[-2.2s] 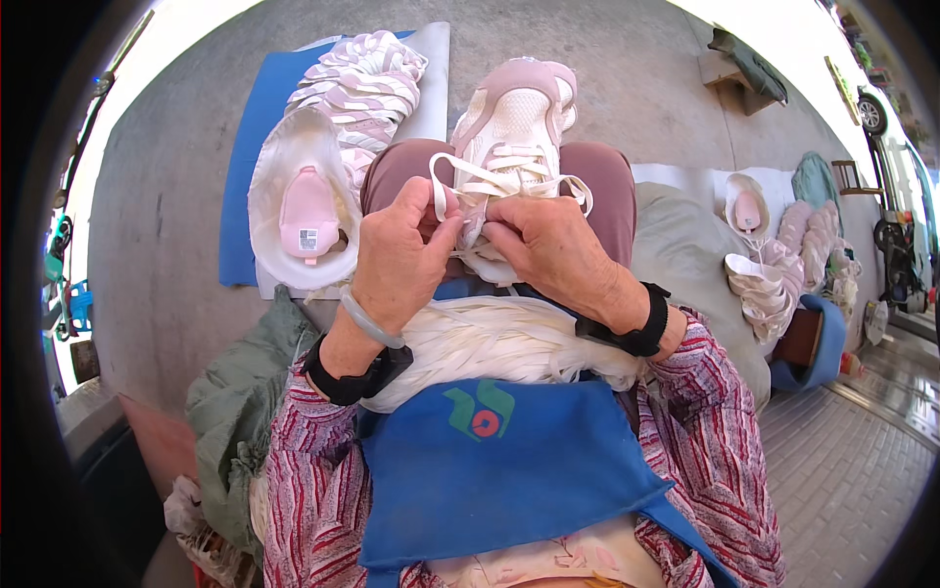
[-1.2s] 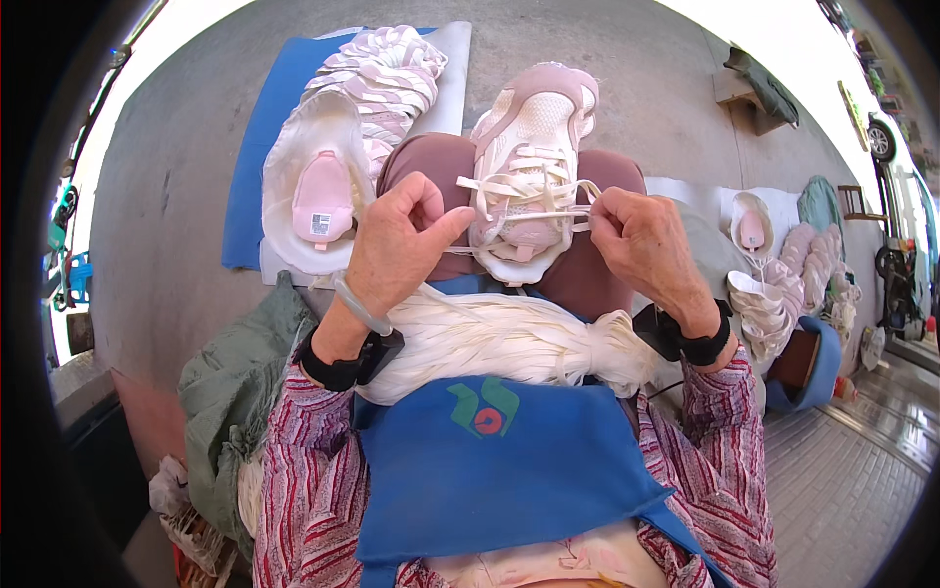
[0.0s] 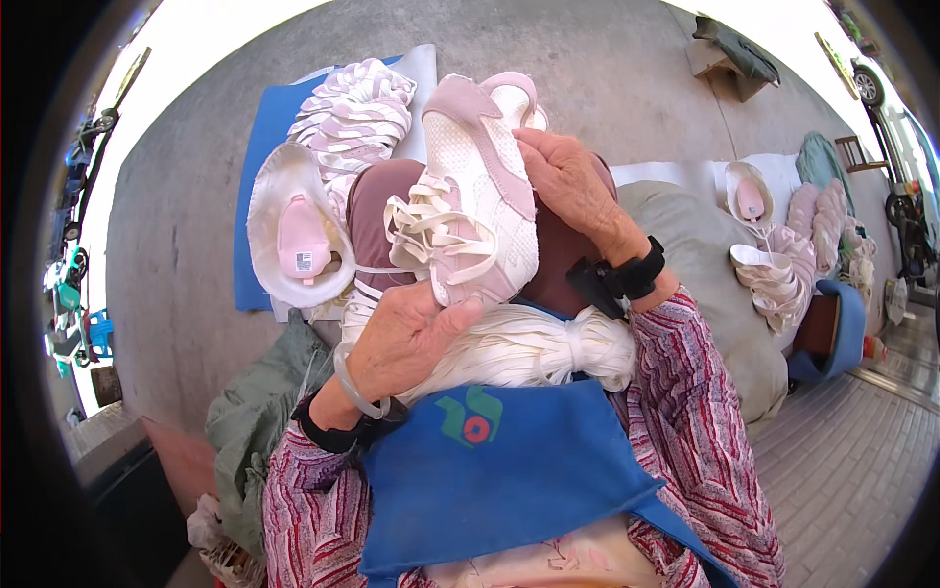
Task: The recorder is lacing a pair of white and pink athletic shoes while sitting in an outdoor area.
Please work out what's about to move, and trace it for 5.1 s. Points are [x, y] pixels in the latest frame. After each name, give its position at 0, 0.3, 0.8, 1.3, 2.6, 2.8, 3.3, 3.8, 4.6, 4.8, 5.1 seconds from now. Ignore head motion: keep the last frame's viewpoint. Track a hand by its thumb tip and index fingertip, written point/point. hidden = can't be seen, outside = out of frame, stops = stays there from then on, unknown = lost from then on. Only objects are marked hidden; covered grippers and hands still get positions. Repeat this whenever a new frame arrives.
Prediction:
white and pink shoe upper: [473, 198] [312, 237] [296, 234] [297, 226] stops
white and pink shoe upper: [514, 106] [475, 172] [484, 169] [485, 163] [485, 183] stops
flat white shoelace: [438, 228] [234, 248] hidden hidden hidden hidden hidden hidden hidden hidden hidden
flat white shoelace: hidden hidden hidden hidden hidden hidden [651, 315] [752, 276] [500, 232] [532, 247] [560, 221]
bundle of white shoelaces: [507, 347] [507, 347] [507, 347] [507, 347] [534, 343] [538, 340] [542, 335] [497, 330] [490, 339] stops
left hand: [475, 310]/[487, 288] [218, 262]/[253, 234] [257, 233]/[259, 214] [483, 231]/[465, 158] [568, 366]/[588, 323] [563, 366]/[590, 310] [566, 362]/[593, 309] [589, 350]/[607, 284] [345, 128]/[373, 151] [415, 137]/[445, 168] [424, 106]/[470, 148]
right hand: [508, 144]/[492, 153] [490, 176]/[492, 156] [511, 226]/[532, 168] [530, 198]/[525, 142] [647, 347]/[642, 332] [641, 357]/[639, 345] [677, 309]/[681, 308] [848, 199]/[835, 184] [609, 264]/[607, 273] [660, 284]/[663, 298] [790, 246]/[788, 259]

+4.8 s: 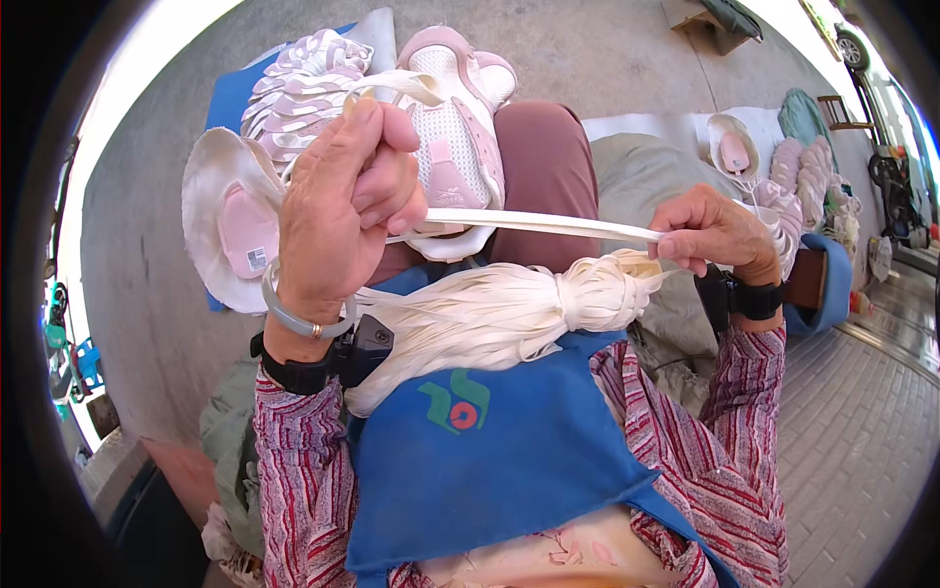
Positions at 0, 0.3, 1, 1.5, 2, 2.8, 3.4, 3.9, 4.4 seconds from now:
flat white shoelace: [507, 219] [539, 186] [375, 254] [472, 192] [422, 167] [434, 183] [409, 148] [421, 199] hidden
left hand: [351, 104]/[390, 136] [355, 64]/[418, 108] [178, 275]/[160, 262] [455, 166]/[456, 143] [415, 167]/[440, 164] [423, 205]/[449, 215] [351, 192]/[373, 195] [411, 142]/[393, 94] [464, 116]/[445, 104]
right hand: [656, 249]/[659, 263] [796, 207]/[792, 220] [498, 203]/[487, 175] [456, 154]/[446, 162] [449, 162]/[447, 180] [449, 124]/[432, 129] [488, 100]/[464, 97] [456, 128]/[413, 115] [493, 118]/[477, 109]

